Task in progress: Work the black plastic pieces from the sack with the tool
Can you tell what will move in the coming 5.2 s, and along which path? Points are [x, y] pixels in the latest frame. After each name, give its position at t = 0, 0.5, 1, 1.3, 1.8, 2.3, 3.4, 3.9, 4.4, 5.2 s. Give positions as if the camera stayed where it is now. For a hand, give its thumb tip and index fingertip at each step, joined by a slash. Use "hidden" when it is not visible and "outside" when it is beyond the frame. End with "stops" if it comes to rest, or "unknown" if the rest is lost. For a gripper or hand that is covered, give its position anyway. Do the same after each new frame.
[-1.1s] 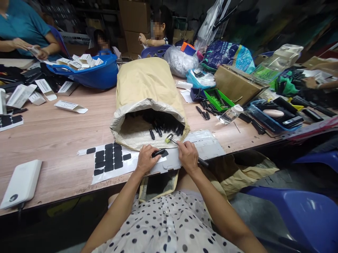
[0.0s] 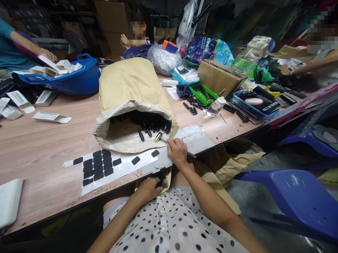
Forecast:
small mallet with yellow head: [172, 145] [170, 144] [172, 145] [171, 149] [169, 158] [169, 149] [173, 144] stops
black plastic piece: [141, 136] [141, 134] [151, 150] [150, 150] [150, 150] [151, 150] hidden hidden hidden hidden
left hand: [159, 186]/[161, 186] [142, 136]/[139, 137] [150, 152]/[151, 149] [151, 152]/[150, 149] [151, 152]/[150, 150] [151, 152]/[151, 150] [153, 191]/[156, 189] [162, 192]/[162, 194] [137, 126]/[138, 118] [147, 144]/[146, 143]
right hand: [168, 144]/[166, 140] [168, 144]/[166, 141] [169, 143]/[167, 141] [169, 148]/[164, 142] [166, 156]/[159, 149] [167, 148]/[162, 142] [169, 144]/[167, 140] stops

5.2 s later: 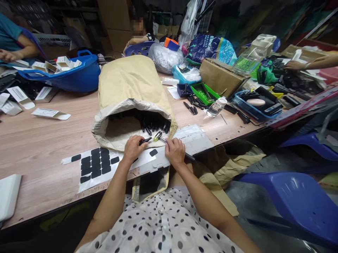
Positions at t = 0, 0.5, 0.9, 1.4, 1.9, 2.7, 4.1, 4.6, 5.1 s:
small mallet with yellow head: [170, 145] [171, 146] [167, 157] [164, 159] [174, 143] [172, 143] [172, 144] [167, 155] [165, 157]
black plastic piece: [145, 141] [151, 148] [150, 148] [151, 148] [152, 149] hidden hidden hidden hidden
left hand: [146, 143]/[145, 142] [151, 150]/[150, 149] [152, 150]/[151, 149] [153, 151]/[150, 142] [152, 152]/[150, 150] [149, 187]/[153, 186] [149, 151]/[151, 146] stops
right hand: [167, 144]/[166, 140] [168, 143]/[165, 141] [164, 154]/[157, 147] [160, 156]/[154, 150] [169, 141]/[167, 137] [168, 141]/[167, 138] [167, 141]/[167, 138] [163, 152]/[158, 147] [161, 155]/[154, 148]

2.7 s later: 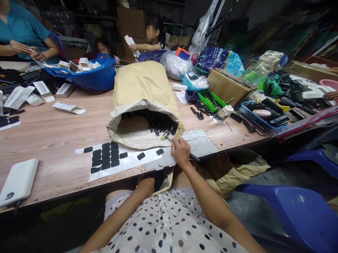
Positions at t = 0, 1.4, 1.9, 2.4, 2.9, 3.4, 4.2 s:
small mallet with yellow head: [177, 145] [176, 146] [172, 155] [170, 157] [178, 143] stops
black plastic piece: hidden [153, 149] [153, 148] [154, 147] [154, 148] [162, 171] hidden
left hand: [150, 186]/[154, 186] [153, 150]/[156, 146] [154, 150]/[155, 148] [155, 150]/[155, 148] [155, 150]/[155, 149] [162, 173]/[164, 172] [160, 153]/[162, 156]
right hand: [173, 143]/[171, 140] [172, 143]/[171, 140] [168, 152]/[164, 147] [166, 155]/[160, 148] [171, 140]/[168, 138] stops

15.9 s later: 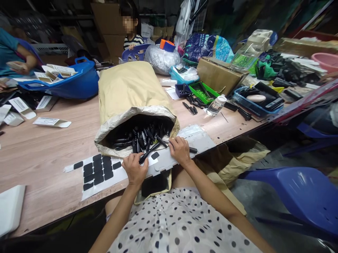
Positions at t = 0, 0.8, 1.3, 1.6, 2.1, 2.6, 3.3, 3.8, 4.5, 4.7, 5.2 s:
small mallet with yellow head: [174, 145] [180, 138] [182, 143] [185, 155] [178, 165] [179, 167] [174, 168] [174, 169] [185, 156] stops
black plastic piece: [144, 157] [151, 155] [153, 157] [153, 157] [162, 155] [161, 155] [160, 156] [160, 156] [163, 155] [163, 154] [163, 186]
left hand: [144, 158]/[143, 155] [149, 157]/[149, 154] [152, 158]/[152, 156] [151, 159]/[153, 156] [161, 157]/[161, 154] [158, 157]/[158, 155] [159, 158]/[159, 156] [160, 158]/[160, 156] [160, 158]/[160, 156] [160, 157]/[160, 156] [158, 187]/[159, 191]
right hand: [170, 143]/[168, 141] [175, 135]/[173, 134] [182, 142]/[180, 142] [183, 155]/[182, 154] [176, 171]/[175, 161] [180, 172]/[175, 159] [176, 173]/[170, 160] [177, 173]/[170, 160] [188, 161]/[183, 151] [187, 163]/[183, 152] [185, 164]/[182, 152]

